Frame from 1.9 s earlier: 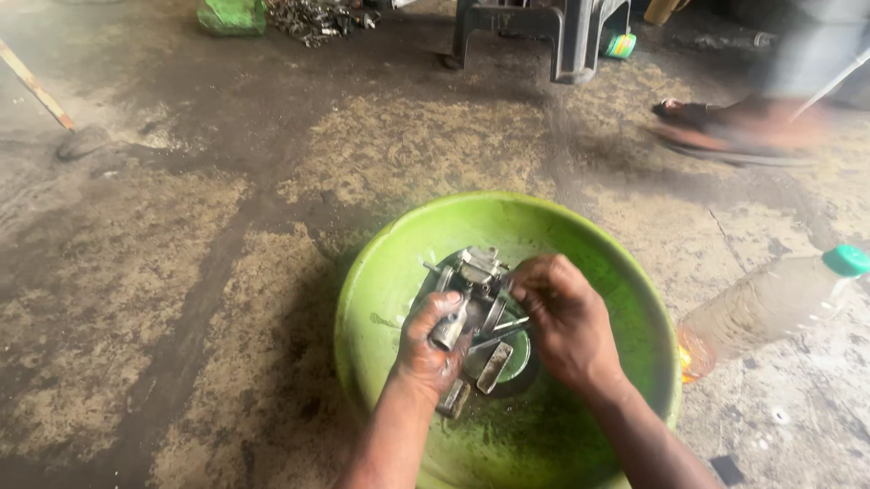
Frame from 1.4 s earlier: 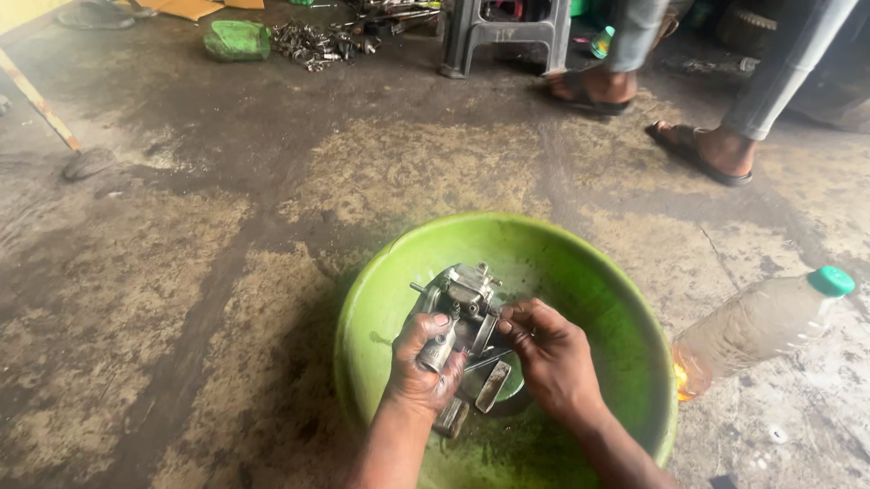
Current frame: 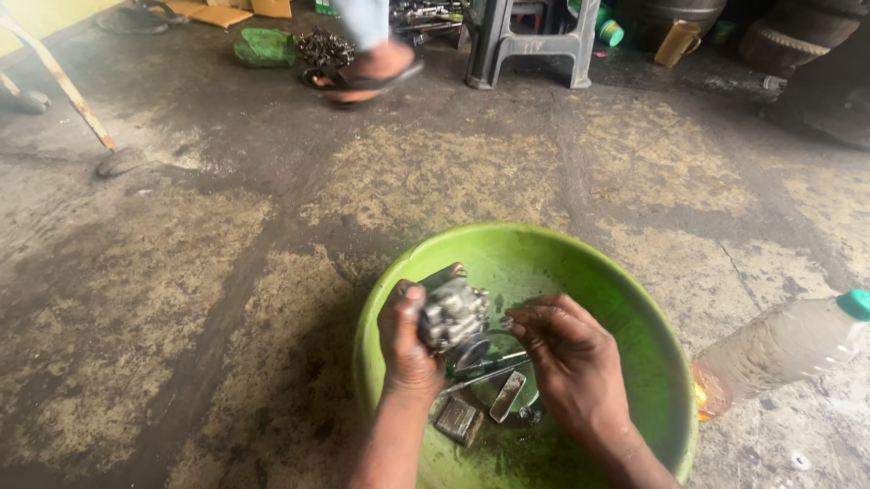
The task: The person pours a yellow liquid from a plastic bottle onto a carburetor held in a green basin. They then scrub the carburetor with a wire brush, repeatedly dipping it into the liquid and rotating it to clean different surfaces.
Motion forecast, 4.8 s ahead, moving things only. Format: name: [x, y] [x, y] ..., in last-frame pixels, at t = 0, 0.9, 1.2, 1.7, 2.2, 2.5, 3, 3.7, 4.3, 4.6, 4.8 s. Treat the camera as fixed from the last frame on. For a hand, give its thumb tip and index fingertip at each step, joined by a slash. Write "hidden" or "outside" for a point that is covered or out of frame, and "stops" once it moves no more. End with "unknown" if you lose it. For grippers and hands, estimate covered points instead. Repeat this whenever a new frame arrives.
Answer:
silver metal carburetor: [451, 315] [437, 309] [462, 324] [441, 319] [468, 325] [478, 326] [483, 332] [478, 330] [435, 326] [447, 323] [449, 324]
small dark wire brush: [506, 323] [521, 399] [507, 391] [500, 337] [502, 327] [512, 334] [506, 346] [511, 332] [498, 329] [505, 324] [520, 316]
left hand: [413, 294]/[424, 288] [381, 276]/[414, 274] [430, 297]/[442, 280] [401, 294]/[446, 288] [438, 288]/[464, 292] [456, 293]/[460, 301] [464, 296]/[464, 313] [449, 293]/[463, 301] [396, 285]/[439, 286] [409, 283]/[447, 287] [409, 288]/[455, 289]
right hand: [518, 330]/[510, 320] [526, 400]/[523, 395] [502, 404]/[501, 391] [504, 358]/[506, 346] [509, 343]/[506, 322] [513, 346]/[514, 338] [516, 364]/[515, 356] [517, 353]/[509, 334] [518, 344]/[508, 331] [520, 334]/[510, 322] [530, 330]/[513, 317]

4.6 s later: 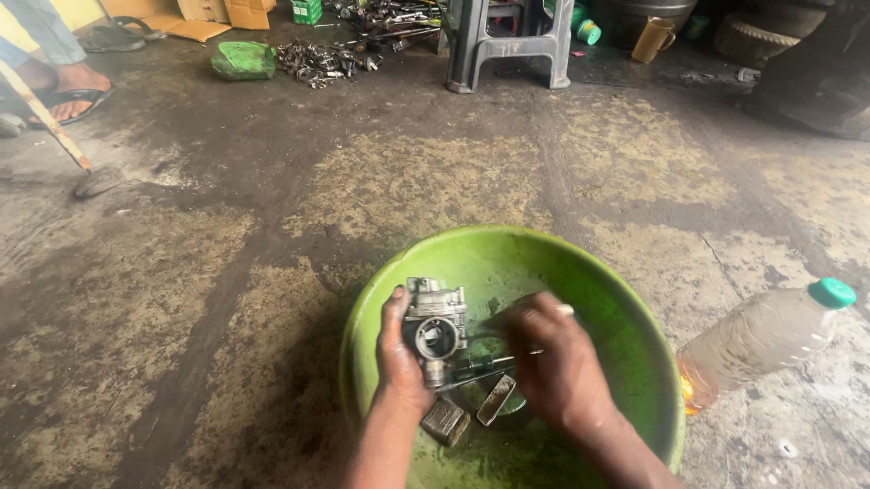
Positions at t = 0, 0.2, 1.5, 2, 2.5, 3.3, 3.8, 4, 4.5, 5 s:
silver metal carburetor: [435, 327] [436, 328] [435, 330] [442, 335] [447, 337] [462, 338] [461, 337] [452, 335] [460, 340] [438, 327]
small dark wire brush: [492, 326] [507, 318] [516, 311] [493, 310] [497, 362] [496, 327] [491, 333] [482, 338] [488, 340] [458, 355]
left hand: [395, 289]/[434, 291] [395, 294]/[442, 292] [398, 301]/[435, 294] [420, 308]/[423, 308] [419, 311]/[416, 294] [442, 323]/[439, 325] [439, 321]/[437, 319] [433, 320]/[432, 317] [440, 325]/[442, 317] [411, 314]/[410, 304]
right hand: [507, 335]/[497, 324] [518, 331]/[501, 319] [518, 316]/[515, 309] [500, 328]/[501, 319] [509, 379]/[495, 371] [502, 334]/[498, 326] [494, 331]/[495, 328] [485, 335]/[488, 330] [484, 339]/[479, 338] [455, 368]/[453, 367]

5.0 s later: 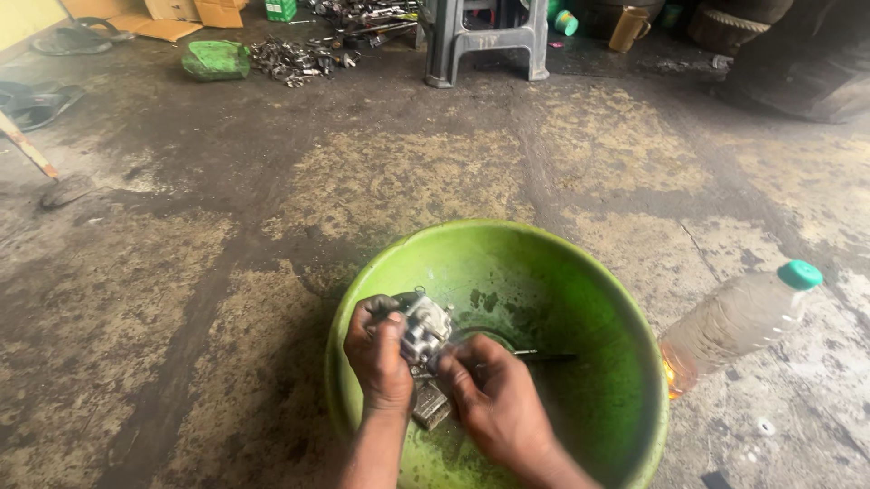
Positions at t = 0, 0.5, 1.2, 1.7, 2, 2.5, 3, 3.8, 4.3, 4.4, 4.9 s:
silver metal carburetor: [423, 330] [433, 345] [447, 367] [447, 368] [450, 364] [448, 365] [458, 369] [462, 374] [464, 359] [439, 332] [437, 334]
small dark wire brush: [443, 357] [497, 377] [457, 357] [457, 344] [455, 340] [461, 340] [456, 353] [485, 343] [520, 317] [530, 309] [495, 364]
left hand: [395, 318]/[394, 307] [407, 326]/[422, 320] [428, 333]/[446, 344] [417, 328]/[435, 339] [419, 329]/[440, 340] [422, 327]/[443, 341] [438, 330]/[474, 321] [434, 333]/[471, 304] [420, 317]/[460, 296] [382, 296]/[421, 287] [413, 294]/[431, 297]
right hand: [441, 371]/[439, 370] [493, 397]/[485, 390] [485, 374]/[464, 370] [483, 361]/[471, 356] [483, 359]/[471, 359] [481, 356]/[473, 353] [491, 372]/[476, 366] [501, 359]/[479, 354] [526, 319]/[522, 319] [539, 325]/[536, 326] [500, 380]/[490, 364]

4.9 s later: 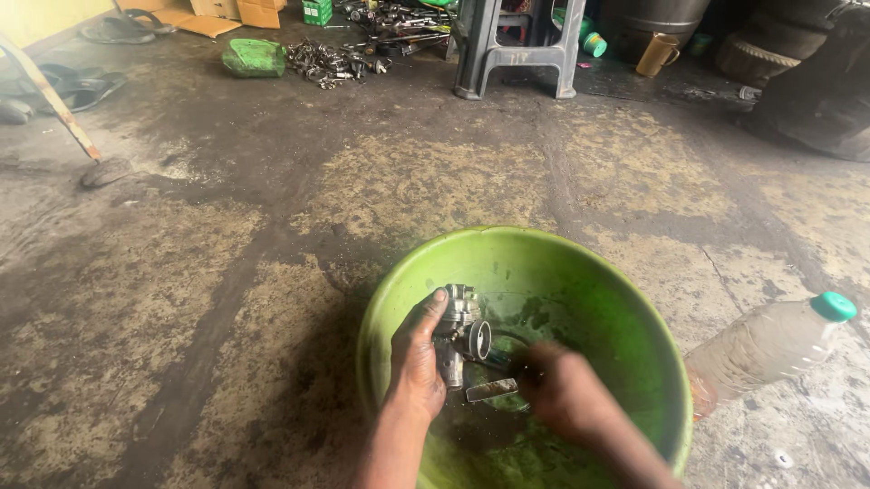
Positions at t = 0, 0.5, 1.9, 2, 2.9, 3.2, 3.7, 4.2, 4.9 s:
silver metal carburetor: [461, 334] [496, 345] [485, 342] [484, 341] [481, 340] [463, 328] [480, 334] [489, 332] [463, 327]
small dark wire brush: [514, 368] [519, 337] [520, 345] [516, 343] [511, 346] [515, 327] [510, 331] [515, 326] [490, 359]
left hand: [441, 293]/[456, 297] [479, 309]/[456, 322] [462, 314]/[458, 319] [460, 311]/[460, 324] [467, 305]/[475, 315] [426, 303]/[430, 307] [492, 321]/[454, 312] [489, 322]/[466, 303] [449, 316]/[427, 297]
right hand: [519, 385]/[509, 368] [520, 344]/[516, 332] [510, 353]/[523, 348] [512, 350]/[525, 346] [503, 347]/[511, 347] [518, 334]/[518, 331] [516, 336]/[521, 326] [517, 330]/[535, 338] [479, 370]/[488, 357]

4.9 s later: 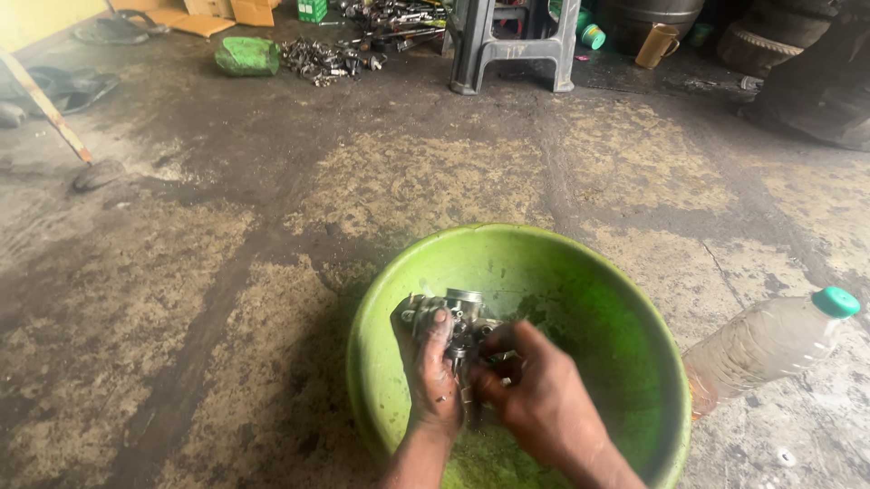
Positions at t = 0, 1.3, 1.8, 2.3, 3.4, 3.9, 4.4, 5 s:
silver metal carburetor: [455, 326] [458, 315] [457, 311] [458, 313] [412, 304] [455, 313] stops
small dark wire brush: [483, 359] [473, 338] [472, 343] [470, 347] [506, 388] [478, 344] stops
left hand: [441, 315]/[420, 296] [456, 308]/[438, 292] [460, 314]/[441, 288] [447, 319]/[426, 280] [372, 293]/[391, 279] [444, 305]/[408, 281] [457, 311]/[427, 285] [458, 313]/[433, 286]
right hand: [472, 369]/[481, 356] [482, 355]/[477, 344] [489, 367]/[475, 345] [485, 366]/[474, 345] [518, 393]/[512, 385] [491, 365]/[481, 347] [485, 364]/[475, 349] [486, 362]/[478, 355]

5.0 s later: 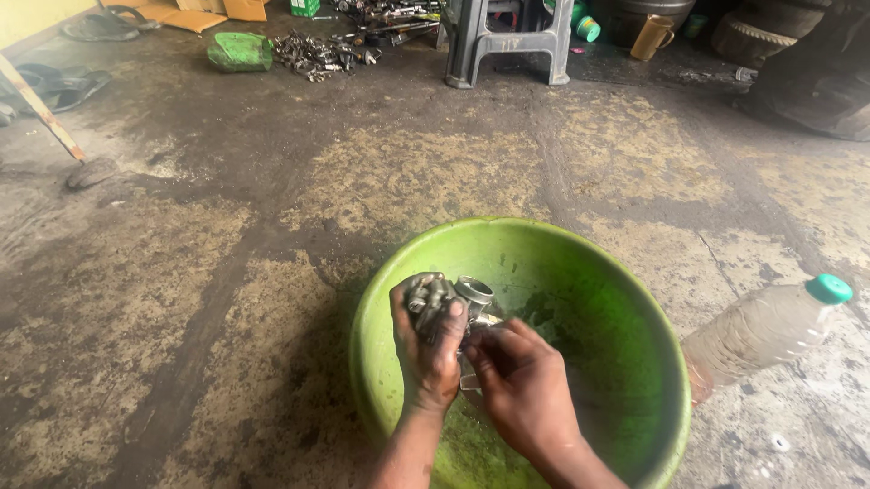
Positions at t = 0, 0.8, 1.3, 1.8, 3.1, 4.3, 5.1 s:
silver metal carburetor: [451, 307] [453, 309] [454, 311] [436, 312] [452, 322] [455, 322] [473, 325]
small dark wire brush: [472, 340] [461, 353] [465, 340] [462, 327] [500, 329] [479, 322] [518, 316]
left hand: [453, 306]/[428, 281] [440, 303]/[433, 287] [433, 300]/[435, 289] [386, 298]/[390, 288] [408, 299]/[443, 303] [418, 280]/[421, 304] [481, 313]/[462, 307]
right hand: [481, 355]/[474, 348] [474, 359]/[465, 347] [476, 354]/[470, 340] [476, 349]/[464, 327] [484, 338]/[491, 332] [486, 340]/[480, 327] [528, 319]/[527, 320]

